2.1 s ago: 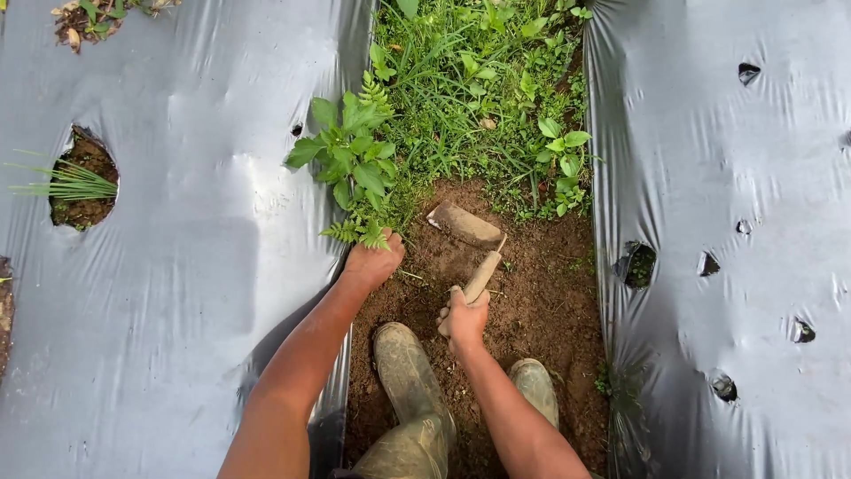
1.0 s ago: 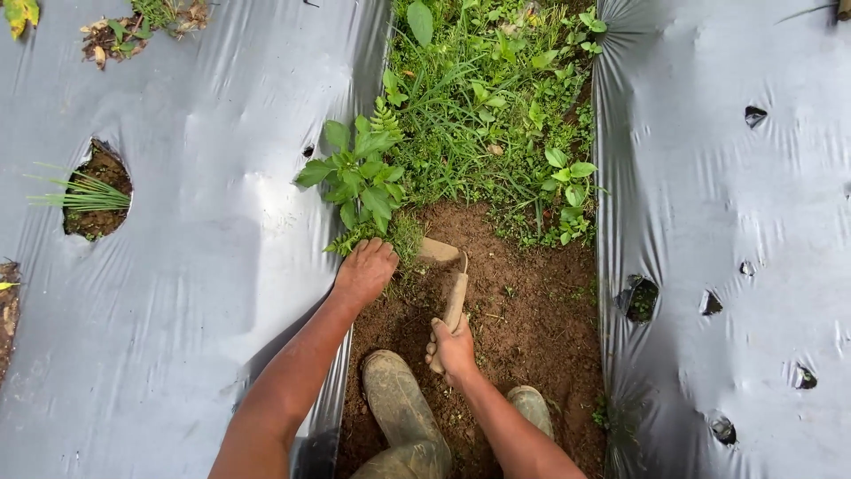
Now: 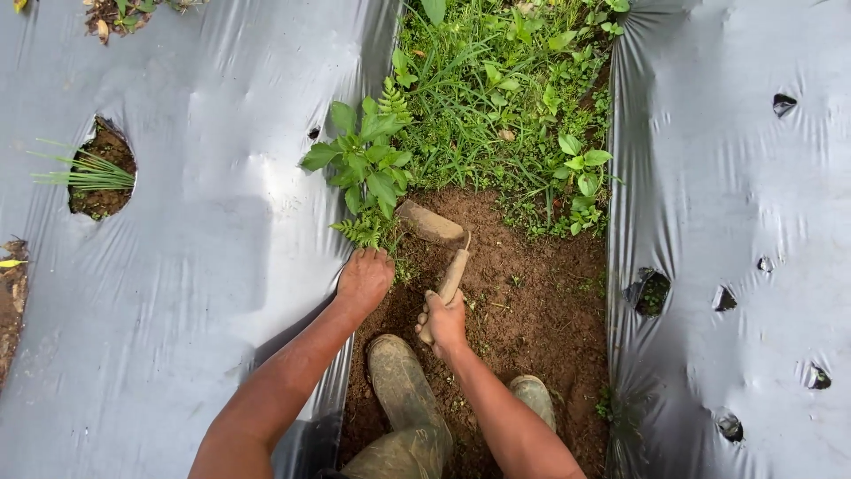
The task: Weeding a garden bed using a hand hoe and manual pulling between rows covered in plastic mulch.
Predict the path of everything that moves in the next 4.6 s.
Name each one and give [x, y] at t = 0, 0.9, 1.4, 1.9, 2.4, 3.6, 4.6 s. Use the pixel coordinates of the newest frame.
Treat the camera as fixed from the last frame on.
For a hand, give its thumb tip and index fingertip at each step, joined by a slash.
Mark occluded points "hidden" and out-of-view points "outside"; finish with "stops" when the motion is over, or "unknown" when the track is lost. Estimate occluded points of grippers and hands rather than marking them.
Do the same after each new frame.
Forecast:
hand hoe with wooden handle: [455, 255] [475, 249] [444, 269] [469, 251] [480, 260] [480, 253] [515, 265]
bunch of weeds with fern frond: [367, 236] [372, 238] [373, 240] [384, 256] [418, 314] [399, 285] [387, 247]
left hand: [385, 266]/[385, 269] [380, 262]/[383, 260] [385, 261]/[384, 260] [390, 280]/[388, 279] [411, 333]/[424, 323] [392, 304]/[396, 305] [396, 263]/[398, 257]
right hand: [429, 295]/[436, 292] [444, 279]/[453, 277] [429, 311]/[435, 306] [446, 293]/[454, 288] [458, 308]/[469, 300] [449, 291]/[461, 285] [493, 307]/[501, 301]

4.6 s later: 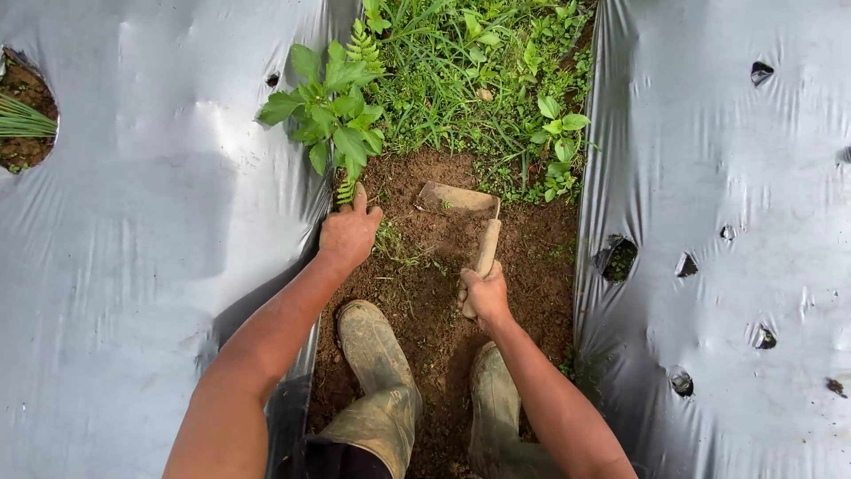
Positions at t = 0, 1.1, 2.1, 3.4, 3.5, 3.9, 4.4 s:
hand hoe with wooden handle: [488, 232] [530, 230] [531, 241] [687, 153] [697, 143] [655, 99] [619, 127]
bunch of weeds with fern frond: [356, 210] [457, 199] [487, 192] [572, 107] [579, 108] [541, 142] [535, 142]
left hand: [365, 227]/[368, 221] [449, 231]/[462, 231] [474, 234]/[492, 223] [540, 161]/[598, 126] [544, 159]/[600, 123] [536, 174]/[538, 176] [521, 173]/[532, 175]
right hand: [464, 273]/[473, 267] [519, 265]/[537, 264] [618, 247]/[631, 245] [654, 180]/[675, 173] [663, 170]/[683, 160] [642, 121]/[687, 79] [617, 146]/[642, 107]

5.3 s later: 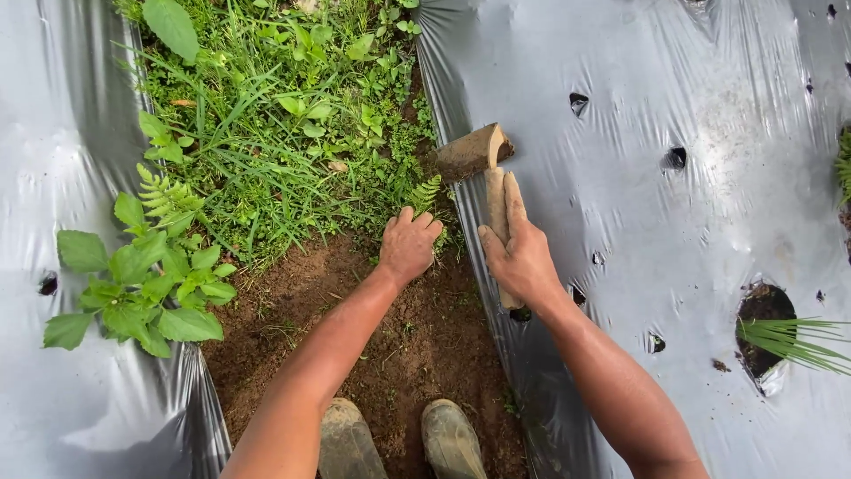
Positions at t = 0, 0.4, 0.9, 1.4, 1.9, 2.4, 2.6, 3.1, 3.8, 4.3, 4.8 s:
hand hoe with wooden handle: [493, 188] [491, 200] [502, 197] [509, 203] [490, 231] [492, 227] [475, 247] [490, 185] [466, 189] [467, 193] [479, 202]
bunch of weeds with fern frond: [423, 204] [414, 207] [410, 212] [414, 215] [422, 216] [397, 218] [386, 208] [395, 192] [390, 197] [389, 205] [396, 231]
left hand: [425, 240]/[434, 235] [408, 247]/[423, 246] [405, 256]/[422, 247] [424, 268]/[434, 227] [425, 248]/[433, 246] [396, 251]/[409, 244] [392, 247]/[400, 240] [404, 215]/[407, 206] [392, 221]/[405, 220] [391, 230]/[404, 230] [410, 257]/[415, 259]
right hand: [488, 226]/[510, 179] [486, 240]/[505, 196] [502, 237]/[520, 187] [510, 244]/[529, 196] [493, 270]/[503, 219] [490, 264]/[507, 209] [482, 284]/[488, 232] [483, 226]/[507, 176] [461, 232]/[476, 178] [467, 228]/[479, 178] [480, 237]/[495, 187]

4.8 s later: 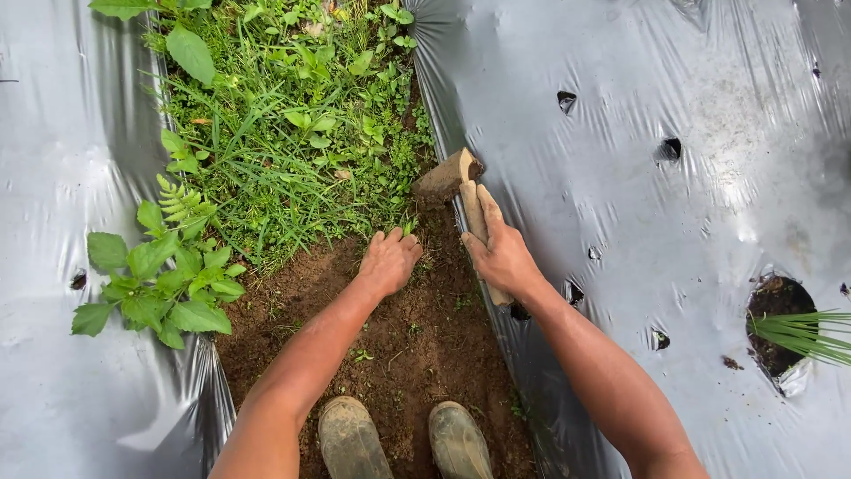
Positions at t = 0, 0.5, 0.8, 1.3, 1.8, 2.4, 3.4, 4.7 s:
hand hoe with wooden handle: [468, 200] [466, 240] [467, 242] [480, 256] [504, 213] [532, 204] [567, 188] [563, 191]
bunch of weeds with fern frond: [398, 233] [399, 241] [398, 246] [385, 260] [369, 262] stops
left hand: [409, 257]/[416, 259] [432, 291]/[418, 244] [409, 270]/[413, 265] [392, 293]/[405, 280] [457, 246]/[428, 246] [440, 212]/[439, 214] [457, 244]/[454, 240] [455, 262]/[451, 260]
right hand: [467, 232]/[481, 183] [477, 272]/[476, 229] [477, 276]/[478, 230] [489, 289]/[490, 243] [503, 257]/[516, 207] [531, 253]/[547, 200] [554, 234]/[576, 184] [553, 240]/[571, 187]

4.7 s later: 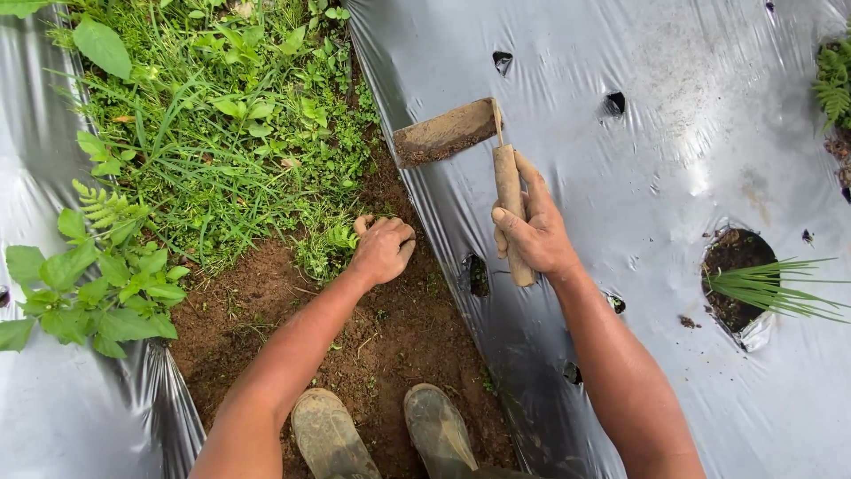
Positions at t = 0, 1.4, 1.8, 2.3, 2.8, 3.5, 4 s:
hand hoe with wooden handle: [501, 160] [499, 162] [497, 161] [496, 162] [495, 162] [387, 181] [388, 173]
bunch of weeds with fern frond: [327, 250] [327, 250] [292, 268] [299, 285] [279, 290] stops
left hand: [415, 243]/[412, 242] [408, 281]/[377, 219] [347, 255]/[353, 250] [361, 293]/[363, 293] [384, 232]/[360, 186] [342, 215]/[347, 218] [334, 239]/[340, 239]
right hand: [494, 213]/[510, 155] [494, 214]/[510, 156] [492, 213]/[508, 155] [491, 213]/[506, 155] [488, 214]/[505, 156] [383, 226]/[405, 175] [384, 210]/[404, 161]

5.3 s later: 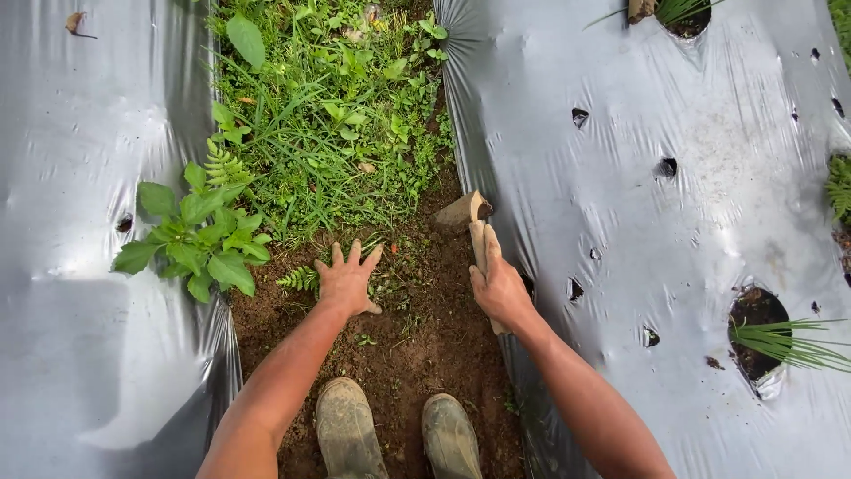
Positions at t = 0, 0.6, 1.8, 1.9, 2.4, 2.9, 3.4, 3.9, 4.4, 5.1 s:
hand hoe with wooden handle: [476, 236] [487, 261] [487, 258] [492, 262] [494, 265] [496, 292] [494, 278] [504, 271] [493, 302] [484, 318]
bunch of weeds with fern frond: [319, 279] [376, 280] [364, 288] [362, 287] [365, 292] [378, 284] [346, 299] [337, 309] [324, 326] [323, 365]
left hand: [378, 311]/[380, 249] [398, 302]/[432, 273] [397, 312]/[414, 289] [394, 307]/[413, 289] [395, 316]/[430, 289] [407, 311]/[435, 305] [391, 310]/[406, 306] [380, 318]/[399, 308] [361, 329]/[384, 317] [366, 359]/[386, 349]
right hand: [469, 269]/[486, 216] [490, 299]/[500, 253] [496, 295]/[500, 246] [498, 298]/[506, 250] [501, 301]/[507, 257] [509, 323]/[509, 277] [494, 311]/[508, 266] [498, 304]/[517, 264] [499, 337]/[504, 290] [486, 350]/[493, 302]

